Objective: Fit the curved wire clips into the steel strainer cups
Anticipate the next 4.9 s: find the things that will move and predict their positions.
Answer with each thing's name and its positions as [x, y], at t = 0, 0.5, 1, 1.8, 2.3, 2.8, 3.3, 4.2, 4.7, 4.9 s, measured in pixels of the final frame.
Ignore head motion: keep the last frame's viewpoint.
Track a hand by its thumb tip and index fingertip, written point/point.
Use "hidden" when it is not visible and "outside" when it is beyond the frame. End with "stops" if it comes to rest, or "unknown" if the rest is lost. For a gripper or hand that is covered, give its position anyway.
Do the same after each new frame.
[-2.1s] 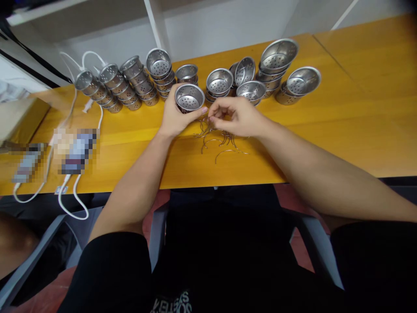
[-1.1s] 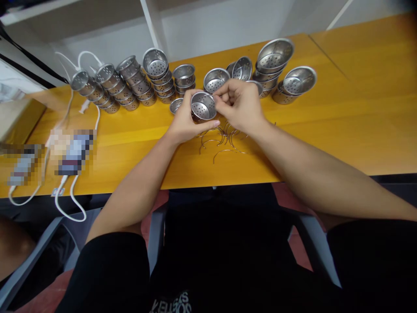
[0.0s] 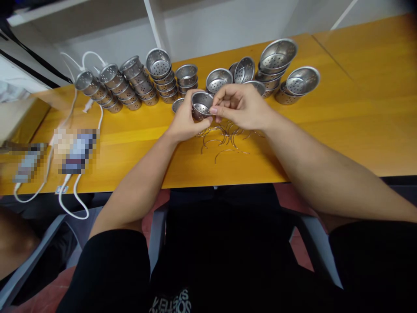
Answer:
perforated steel strainer cup: [202, 104] [204, 105] [201, 102] [203, 101] [252, 78] [248, 86] [247, 88] [248, 84] stops
perforated steel strainer cup: [178, 105] [178, 105] [178, 105] [178, 105] [178, 105] [178, 105] [178, 105] [184, 107] [188, 103] [191, 106]
left hand: [211, 120]/[204, 95] [211, 123]/[206, 95] [209, 118]/[202, 90] [212, 119]/[203, 87] [205, 109]/[199, 87] [203, 105]/[200, 88] [196, 104]/[192, 84] [191, 113]/[179, 91] [194, 118]/[184, 93] [200, 120]/[189, 96]
right hand: [209, 118]/[212, 109] [205, 122]/[212, 113] [206, 115]/[211, 101] [204, 124]/[205, 114] [253, 85]/[259, 83] [245, 92]/[254, 92] [245, 97]/[248, 81] [227, 136]/[224, 131] [222, 133]/[226, 134] [218, 133]/[220, 132]

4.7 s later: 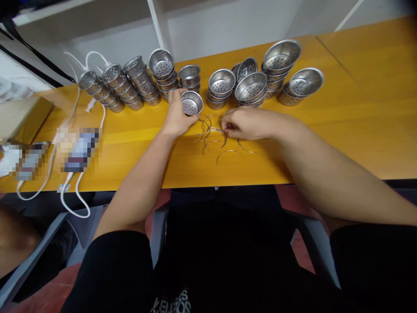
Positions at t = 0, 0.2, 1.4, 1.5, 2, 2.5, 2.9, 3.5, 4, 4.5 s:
perforated steel strainer cup: [191, 103] [193, 106] [194, 98] [194, 98] [192, 100] [197, 103] [202, 107] [201, 103] [201, 98] [208, 107]
curved wire clip: [223, 131] [220, 129] [222, 120] [223, 119] [232, 91] [216, 114] [217, 116] [221, 98] [229, 84] [221, 96]
left hand: [196, 118]/[187, 93] [202, 121]/[192, 96] [206, 113]/[194, 87] [206, 113]/[195, 87] [200, 100]/[202, 93] [204, 102]/[209, 97] [209, 116]/[212, 105] [210, 122]/[212, 93] [205, 114]/[201, 87] [215, 128]/[209, 95]
right hand: [224, 134]/[228, 135] [220, 134]/[222, 132] [223, 128]/[225, 122] [220, 126]/[225, 120] [225, 95]/[236, 93] [214, 113]/[221, 112] [208, 115]/[218, 112] [214, 102]/[219, 96] [220, 87]/[224, 87] [213, 101]/[218, 97]

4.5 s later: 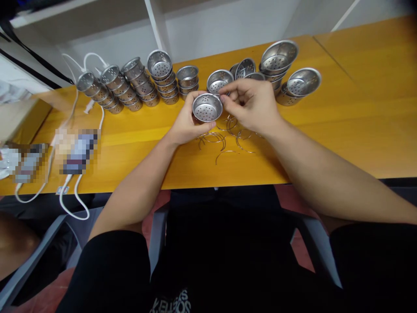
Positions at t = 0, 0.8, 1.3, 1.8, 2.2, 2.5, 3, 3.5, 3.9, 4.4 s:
perforated steel strainer cup: [207, 108] [209, 113] [208, 113] [208, 112] [206, 109] [203, 108] [204, 105] [219, 75] stops
curved wire clip: [219, 96] [214, 104] [215, 112] [212, 113] [211, 110] hidden hidden hidden hidden hidden
left hand: [213, 128]/[207, 96] [222, 125]/[211, 103] [217, 132]/[214, 102] [218, 128]/[213, 101] [215, 125]/[209, 97] [216, 121]/[205, 95] [216, 120]/[205, 91] [209, 114]/[198, 81] [209, 113]/[201, 89] [207, 112]/[199, 90]
right hand: [211, 102]/[216, 97] [206, 106]/[211, 107] [215, 119]/[220, 111] [210, 119]/[220, 112] [207, 121]/[214, 103] [207, 122]/[212, 116] [211, 123]/[213, 110] [218, 94]/[216, 92] [217, 88]/[219, 88] [219, 94]/[221, 83]

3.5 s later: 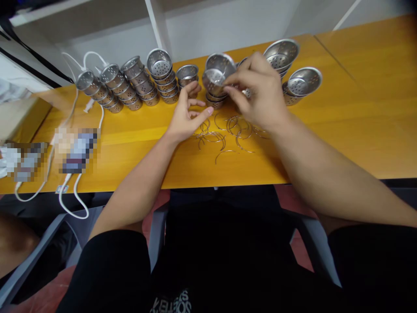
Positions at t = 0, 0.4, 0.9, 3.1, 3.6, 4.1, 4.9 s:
perforated steel strainer cup: [188, 73] [188, 73] [188, 73] [185, 92] [193, 97] [197, 103] [197, 103]
perforated steel strainer cup: hidden hidden [188, 81] [197, 83] stops
left hand: [209, 113]/[198, 80] [209, 112]/[201, 87] [207, 111]/[199, 89] [193, 92]/[184, 93] [204, 107]/[188, 79] [208, 113]/[194, 85] [210, 117]/[197, 90]
right hand: [218, 93]/[216, 90] [217, 87]/[219, 87] [219, 93]/[221, 82] [228, 82]/[217, 89] [230, 132]/[242, 132] [236, 131]/[234, 136] [227, 131]/[227, 135]

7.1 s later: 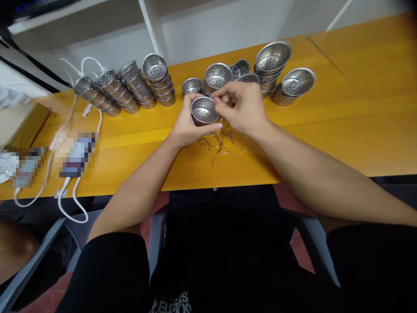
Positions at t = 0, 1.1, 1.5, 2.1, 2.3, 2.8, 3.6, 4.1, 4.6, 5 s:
perforated steel strainer cup: [205, 110] [204, 112] [201, 110] [199, 109] [199, 108] [249, 51] [246, 79] stops
perforated steel strainer cup: [192, 86] [192, 86] [192, 86] [192, 86] [192, 86] [192, 86] [192, 86] [192, 86] [191, 87] [185, 101]
perforated steel strainer cup: hidden hidden hidden hidden hidden hidden hidden hidden [193, 99] [187, 112]
curved wire clip: [212, 99] [209, 110] [208, 107] hidden hidden hidden hidden hidden hidden hidden
left hand: [220, 125]/[204, 96] [214, 126]/[207, 102] [213, 125]/[204, 100] [206, 128]/[199, 97] [207, 125]/[200, 95] [207, 113]/[198, 94] [206, 112]/[199, 94] [207, 113]/[200, 95] [197, 115]/[193, 93] [194, 109]/[184, 107]
right hand: [205, 100]/[204, 101] [203, 118]/[215, 113] [204, 113]/[208, 106] [209, 124]/[201, 118] [209, 120]/[201, 114] [254, 66]/[252, 64] [256, 87]/[256, 82] [256, 89]/[252, 79] [228, 108]/[230, 106] [220, 133]/[214, 133]

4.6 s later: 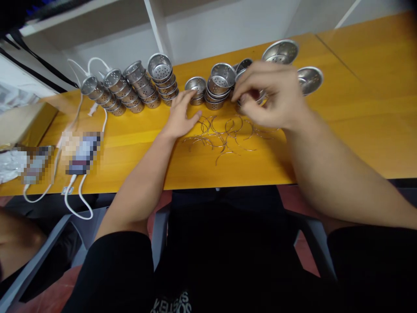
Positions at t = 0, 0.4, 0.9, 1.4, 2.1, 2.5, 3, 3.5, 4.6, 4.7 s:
perforated steel strainer cup: [195, 87] [190, 100] [187, 98] [193, 98] [196, 99] [193, 103] [199, 104] [206, 108] [210, 114] [209, 115]
perforated steel strainer cup: [197, 98] [191, 111] [188, 111] hidden hidden hidden hidden [185, 108] stops
curved wire clip: hidden hidden [215, 133] [219, 130] [220, 106] [222, 105] [228, 106] [220, 100] [217, 108] [217, 113]
left hand: [201, 114]/[197, 92] [198, 108]/[188, 107] [197, 106]/[188, 102] [202, 109]/[182, 75] [202, 120]/[195, 90] [206, 121]/[195, 95] [209, 122]/[198, 93] [218, 129]/[204, 97] [219, 130]/[215, 106] [219, 128]/[215, 105]
right hand: [233, 107]/[236, 106] [225, 133]/[218, 132] [219, 136]/[218, 137] [223, 133]/[225, 134] [214, 109]/[218, 106] [215, 107]/[220, 104] [217, 100]/[223, 94] [210, 107]/[219, 103] [213, 107]/[215, 109] [214, 117]/[216, 109]

